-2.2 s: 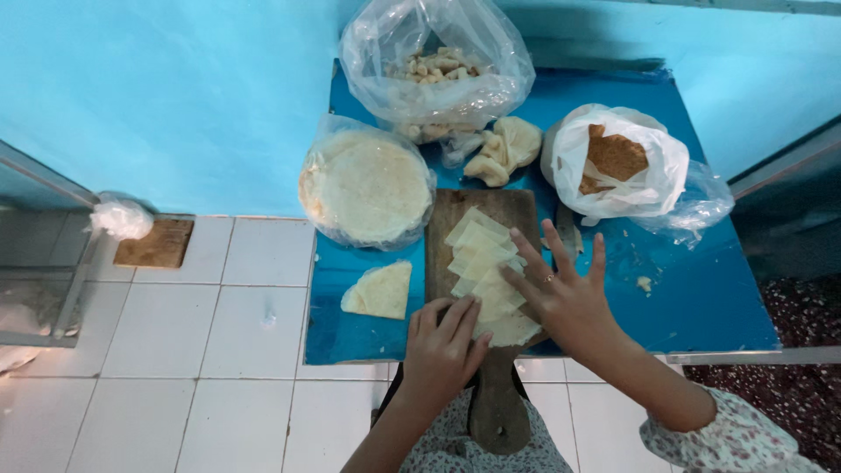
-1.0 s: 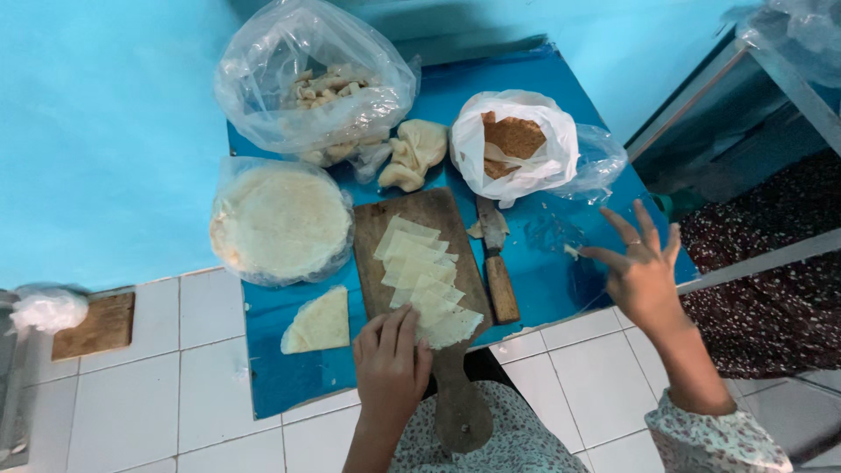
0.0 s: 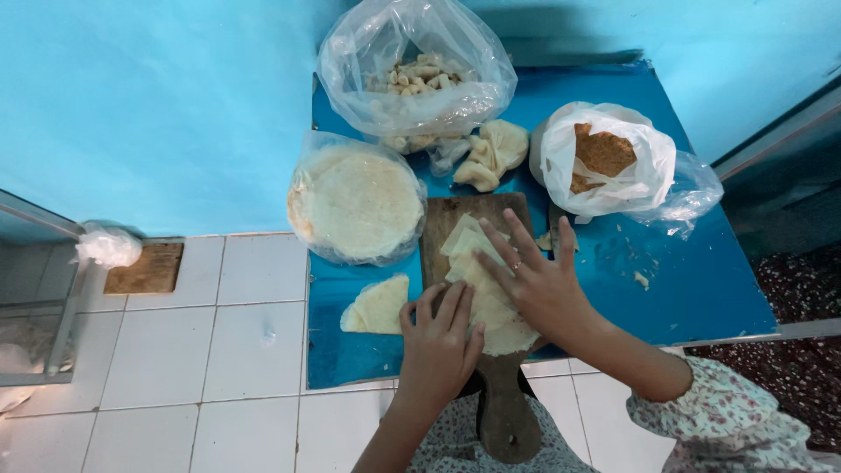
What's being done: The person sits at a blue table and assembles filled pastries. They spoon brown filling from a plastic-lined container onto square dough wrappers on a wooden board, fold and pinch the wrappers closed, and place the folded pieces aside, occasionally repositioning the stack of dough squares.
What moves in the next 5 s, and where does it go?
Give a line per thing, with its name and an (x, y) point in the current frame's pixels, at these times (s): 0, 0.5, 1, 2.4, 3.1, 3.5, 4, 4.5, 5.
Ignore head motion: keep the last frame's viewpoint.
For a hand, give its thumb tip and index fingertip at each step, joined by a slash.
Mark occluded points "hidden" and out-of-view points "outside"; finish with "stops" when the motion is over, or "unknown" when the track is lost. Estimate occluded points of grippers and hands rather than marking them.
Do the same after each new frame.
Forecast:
left hand: (480, 328)/(466, 287) (479, 327)/(467, 288) (482, 299)/(466, 261) (443, 302)/(440, 265) (483, 290)/(459, 245) stops
right hand: (509, 279)/(480, 251) (512, 281)/(478, 260) (518, 272)/(470, 244) (634, 319)/(613, 283) (520, 252)/(480, 227) (518, 258)/(481, 231) (513, 256)/(481, 228) (521, 261)/(484, 231) (518, 248)/(474, 222)

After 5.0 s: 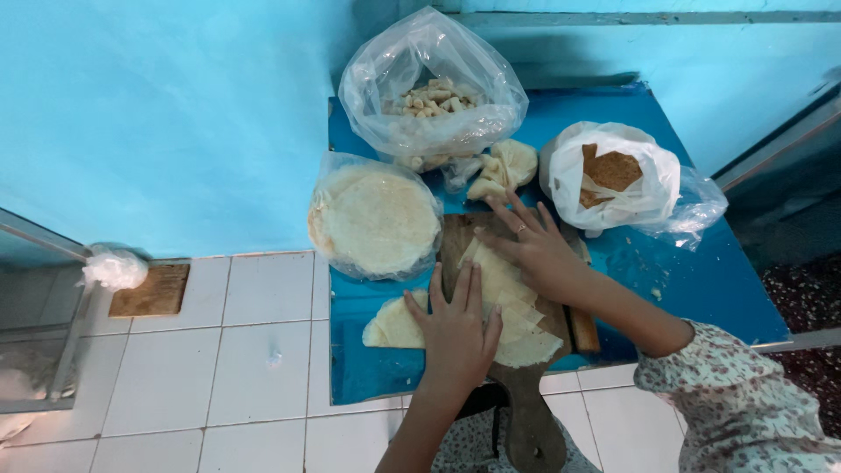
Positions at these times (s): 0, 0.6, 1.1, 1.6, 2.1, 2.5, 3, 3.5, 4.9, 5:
small translucent plastic spoon: (602, 192) (602, 192) (602, 192) (602, 192) (602, 192) (597, 181) (593, 178) (606, 184) (586, 299) (629, 250)
left hand: (496, 310)/(473, 266) (494, 309)/(471, 265) (492, 308)/(469, 264) (489, 308)/(468, 265) (465, 310)/(448, 270) (445, 308)/(430, 272) (436, 311)/(429, 279) (445, 350)/(421, 329) (475, 357)/(464, 336) (477, 358)/(467, 343)
right hand: (526, 262)/(482, 238) (533, 255)/(495, 232) (533, 255)/(502, 228) (523, 249)/(486, 221) (587, 207)/(600, 186) (572, 180)/(587, 149) (564, 171)/(579, 150) (606, 182)/(628, 165) (618, 317)/(632, 318) (662, 270)/(708, 264)

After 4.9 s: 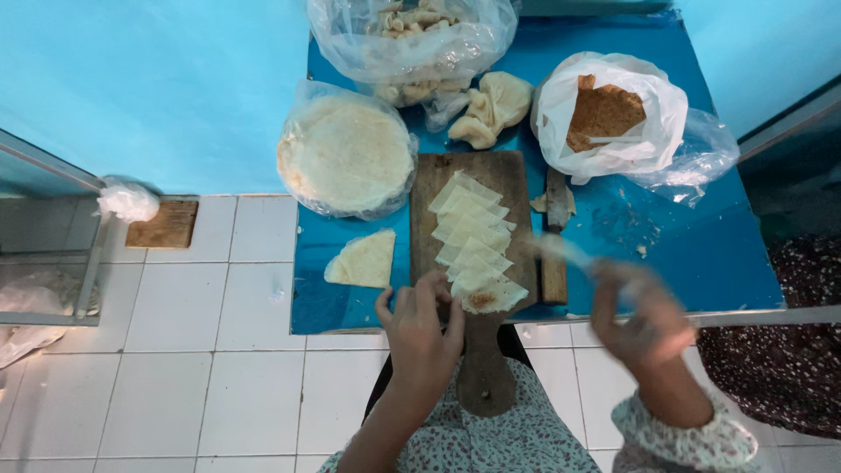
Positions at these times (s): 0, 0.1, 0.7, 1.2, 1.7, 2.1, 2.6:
small translucent plastic spoon: (562, 250) (611, 199) (519, 289) (584, 223) (596, 131) stops
left hand: (455, 302)/(444, 280) (456, 302)/(446, 287) (456, 307)/(446, 298) (458, 307)/(448, 287) (457, 304)/(448, 285) (468, 307)/(462, 292) (464, 309)/(460, 294)
right hand: (603, 271)/(614, 273) (655, 225)/(701, 220) (563, 291)/(593, 276) (633, 242)/(681, 243) (544, 265)/(557, 243) (508, 302)/(526, 266) (496, 299)/(535, 267)

